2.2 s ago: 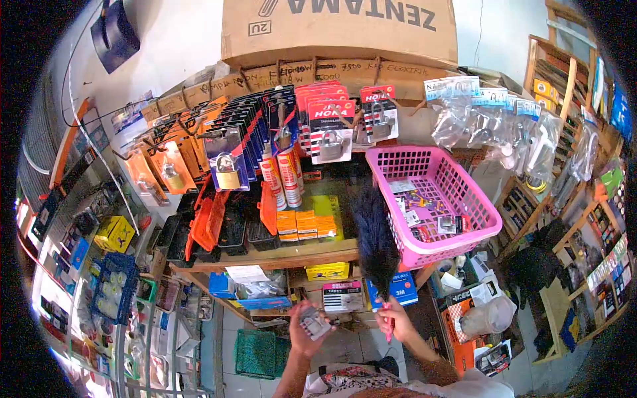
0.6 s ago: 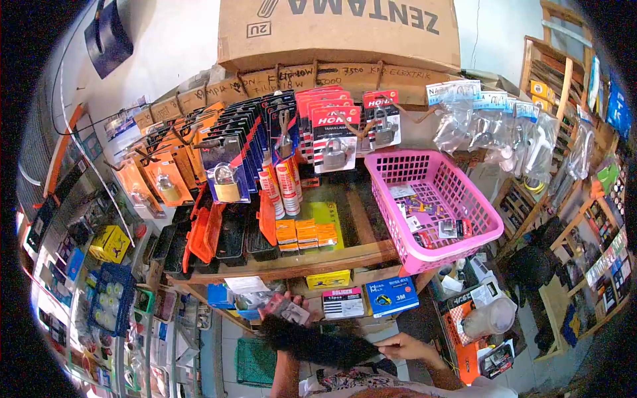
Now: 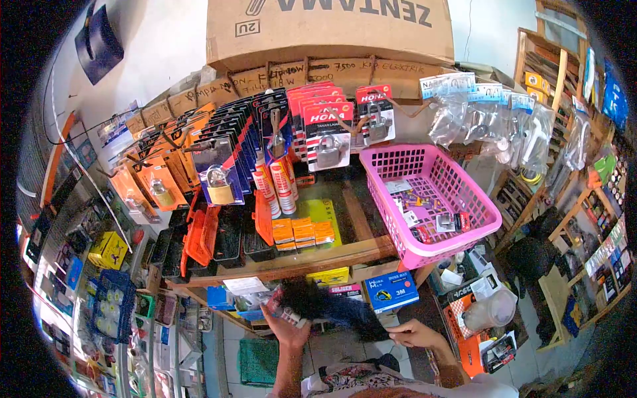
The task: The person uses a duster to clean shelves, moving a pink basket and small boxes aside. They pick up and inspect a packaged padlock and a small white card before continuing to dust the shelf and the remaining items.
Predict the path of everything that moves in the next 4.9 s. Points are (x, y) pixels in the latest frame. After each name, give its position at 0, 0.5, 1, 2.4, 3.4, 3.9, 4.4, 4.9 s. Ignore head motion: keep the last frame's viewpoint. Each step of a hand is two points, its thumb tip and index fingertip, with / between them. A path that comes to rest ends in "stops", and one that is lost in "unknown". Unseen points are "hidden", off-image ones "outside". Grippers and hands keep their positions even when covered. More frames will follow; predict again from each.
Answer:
black feather duster with pink handle: (336, 309) (336, 309) (337, 307) (334, 333) (337, 316) (339, 310) (341, 311) (343, 302)
large HONA padlock pack: (287, 309) (286, 312) (284, 311) (279, 304) (280, 298) (290, 311) stops

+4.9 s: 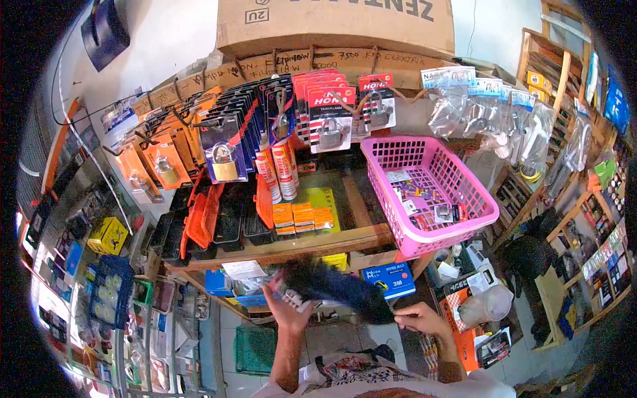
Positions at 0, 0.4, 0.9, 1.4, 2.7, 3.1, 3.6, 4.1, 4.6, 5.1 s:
black feather duster with pink handle: (340, 288) (332, 324) (332, 311) (346, 298) (327, 279) (328, 274) (322, 287) (317, 302) (317, 331) (313, 313)
large HONA padlock pack: (290, 294) (293, 285) (287, 266) (296, 254) (274, 266) (296, 285) (278, 280) (273, 281) (268, 282) (260, 277)
left hand: (262, 287)/(288, 272) (263, 284)/(289, 265) (257, 264)/(287, 251) (270, 252)/(305, 240) (271, 259)/(289, 238) (272, 267)/(300, 251) (267, 272)/(291, 254) (252, 279)/(274, 259) (239, 282)/(265, 262) (263, 283)/(278, 271)
right hand: (398, 323)/(392, 317) (393, 324)/(385, 317) (396, 318)/(389, 313) (404, 313)/(403, 317) (379, 319)/(376, 316) (376, 317)/(375, 320) (372, 325)/(374, 331) (372, 336)/(367, 330) (375, 335)/(369, 331) (371, 331)/(379, 337)

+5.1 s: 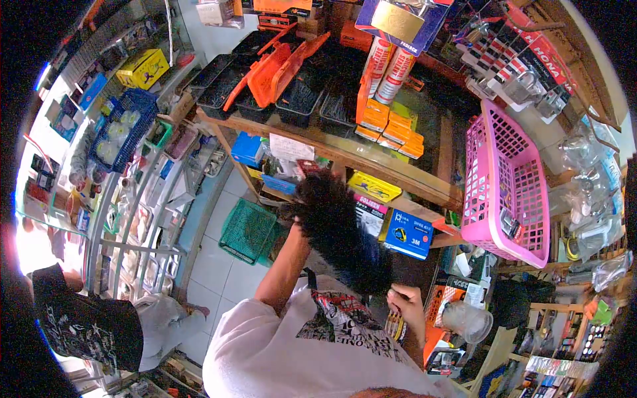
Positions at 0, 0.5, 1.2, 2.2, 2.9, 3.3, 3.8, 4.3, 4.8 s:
black feather duster with pink handle: (343, 237) (366, 222) (371, 226) (349, 232) (350, 240) (352, 236) (364, 223) (393, 199) (445, 155)
large HONA padlock pack: (310, 169) (315, 176) (321, 180) (336, 183) (349, 189) (352, 187) (355, 206) (358, 223) (350, 222)
left hand: (311, 179)/(333, 173) (287, 168)/(329, 159) (285, 172)/(332, 160) (293, 175)/(339, 162) (304, 177)/(350, 170) (306, 174)/(349, 165) (323, 182)/(359, 177) (344, 198)/(373, 198) (325, 202)/(356, 201)
right hand: (390, 290)/(392, 301) (390, 290)/(389, 284) (395, 292)/(395, 285) (395, 288)/(394, 283) (393, 293)/(394, 286) (386, 292)/(383, 289) (384, 287)/(382, 282) (404, 265)/(409, 252) (426, 213)/(434, 195)

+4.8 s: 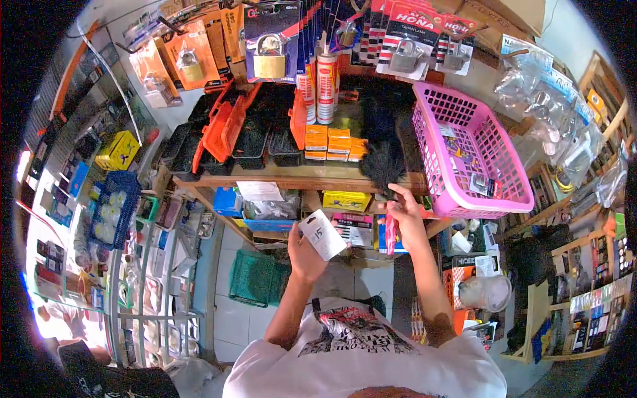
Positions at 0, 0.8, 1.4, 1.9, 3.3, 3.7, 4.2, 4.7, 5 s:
large HONA padlock pack: (322, 235) (328, 232) (380, 195) (421, 172) (440, 68) (419, 58) (410, 47) stops
left hand: (295, 224)/(322, 216) (299, 221)/(328, 210) (364, 216)/(361, 178) (426, 223)/(387, 142) (438, 138)/(399, 44) (430, 135)/(387, 46) (332, 231)/(324, 208) (300, 289)/(293, 283) (301, 286)/(295, 281)
right hand: (388, 205)/(391, 186) (383, 227)/(400, 200) (395, 219)/(381, 216) (438, 199)/(414, 197) (468, 101)/(451, 101) (438, 89)/(424, 91) (456, 123)/(447, 110) (463, 158)/(465, 162) (447, 165)/(454, 170)

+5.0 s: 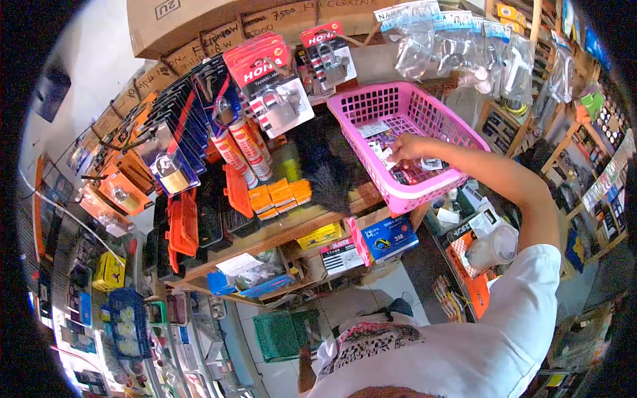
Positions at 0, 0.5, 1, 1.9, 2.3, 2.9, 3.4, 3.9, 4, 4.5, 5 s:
black feather duster with pink handle: (325, 174) (325, 174) (325, 174) (325, 174) (325, 174) (325, 174) (324, 183) (329, 248) (322, 297) (324, 277) (311, 297)
small HONA padlock pack: (432, 163) (432, 163) (432, 163) (420, 137) (383, 244) (370, 305) (338, 295) (279, 290) (266, 277) (280, 283) (268, 280)
left hand: (318, 327)/(311, 324) (320, 328)/(314, 326) (321, 328)/(315, 326) (316, 326)/(311, 325) (333, 297)/(336, 288) (360, 306)/(380, 309) (318, 290)/(345, 280) (253, 292)/(277, 272) (254, 288)/(278, 263) (255, 282)/(280, 257) (254, 292)/(274, 267)
right hand: (389, 162)/(399, 163) (420, 139)/(413, 137) (411, 154)/(407, 148) (428, 145)/(420, 130) (403, 257)/(382, 238) (371, 271)/(360, 253) (364, 212)/(348, 217) (385, 299)/(389, 305) (389, 317)/(390, 316) (387, 312)/(380, 304) (380, 309)/(371, 303)

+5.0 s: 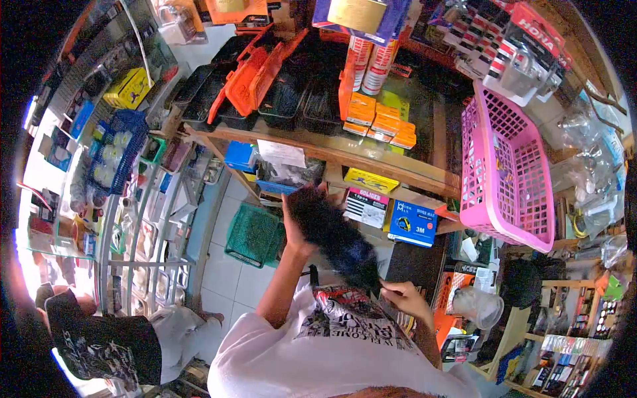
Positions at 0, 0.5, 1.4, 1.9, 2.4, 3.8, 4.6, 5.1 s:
black feather duster with pink handle: (336, 239) (338, 250) (342, 242) (346, 252) (355, 237) (358, 237) (393, 277) (406, 285)
small HONA padlock pack: (307, 193) (315, 201) (320, 193) (328, 201) hidden (320, 232) hidden hidden
left hand: (282, 195)/(322, 184) (292, 193)/(330, 185) (292, 194)/(328, 185) (303, 191)/(340, 185) (304, 189)/(337, 184) (304, 209)/(334, 201) (362, 243)/(387, 242) (383, 242)/(405, 239)
right hand: (383, 292)/(379, 279) (385, 292)/(383, 283) (387, 289)/(384, 285) (392, 289)/(388, 282) (397, 286)/(393, 286) (389, 296)/(383, 291) (416, 323)/(411, 313) (422, 326)/(419, 316)

